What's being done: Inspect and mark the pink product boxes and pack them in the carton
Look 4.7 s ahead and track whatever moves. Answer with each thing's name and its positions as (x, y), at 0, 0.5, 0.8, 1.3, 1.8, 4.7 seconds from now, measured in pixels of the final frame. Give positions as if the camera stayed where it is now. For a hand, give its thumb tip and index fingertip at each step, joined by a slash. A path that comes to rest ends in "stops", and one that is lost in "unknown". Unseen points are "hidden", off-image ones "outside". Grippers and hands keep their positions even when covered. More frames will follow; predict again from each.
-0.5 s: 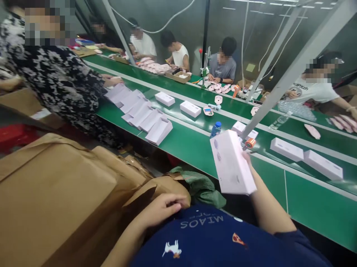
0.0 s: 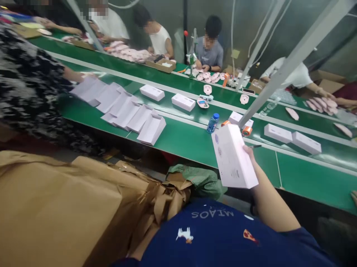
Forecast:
pink box lid: (240, 156) (228, 167) (213, 170) (205, 171) (200, 169) (208, 167)
pink printed box base: (229, 157) hidden hidden hidden hidden (208, 170)
thin metal tool: (254, 147) (239, 157) (226, 165) (219, 167) (213, 166) (244, 158)
right hand: (226, 149)/(221, 153) (225, 152)/(227, 156) (215, 165)/(219, 159) (208, 171)/(214, 158) (201, 169)/(209, 156) (226, 154)/(215, 145)

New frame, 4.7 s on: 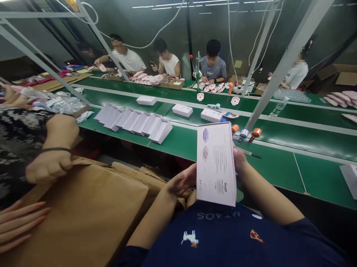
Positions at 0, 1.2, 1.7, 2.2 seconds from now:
pink box lid: (215, 162) hidden (182, 149) (188, 137)
pink printed box base: (215, 165) hidden (186, 149) (207, 162)
thin metal tool: (247, 153) (228, 190) (217, 182) (240, 171)
right hand: (230, 149)/(221, 144) (199, 164)/(203, 169) (206, 177)/(210, 170) (221, 173)/(228, 154)

